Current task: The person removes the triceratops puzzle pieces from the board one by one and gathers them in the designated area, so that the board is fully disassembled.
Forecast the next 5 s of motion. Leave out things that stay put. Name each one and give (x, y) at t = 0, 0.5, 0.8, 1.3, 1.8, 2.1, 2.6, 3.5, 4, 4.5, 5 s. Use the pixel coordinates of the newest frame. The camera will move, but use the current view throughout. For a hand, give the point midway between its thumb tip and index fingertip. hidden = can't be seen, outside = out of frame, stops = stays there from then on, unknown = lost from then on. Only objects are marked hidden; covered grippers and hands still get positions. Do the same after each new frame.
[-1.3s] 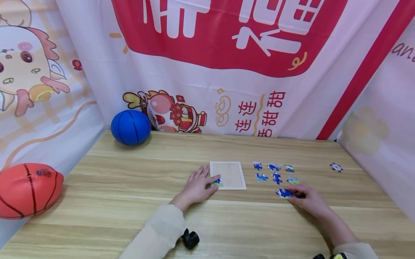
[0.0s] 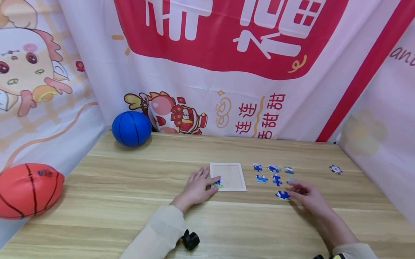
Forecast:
right hand: (284, 186) (263, 174) (240, 173) (219, 180) (218, 183) (217, 183) (217, 181) (217, 182) (217, 182) (216, 181) (219, 178)

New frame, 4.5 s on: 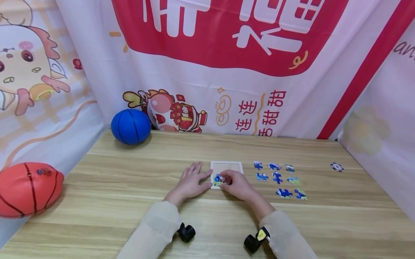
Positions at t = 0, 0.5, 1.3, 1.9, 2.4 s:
blue and green corner puzzle piece: (219, 180) (220, 176) (268, 175) (269, 188) hidden
right hand: (216, 180) (219, 177) (265, 176) (267, 188) unknown

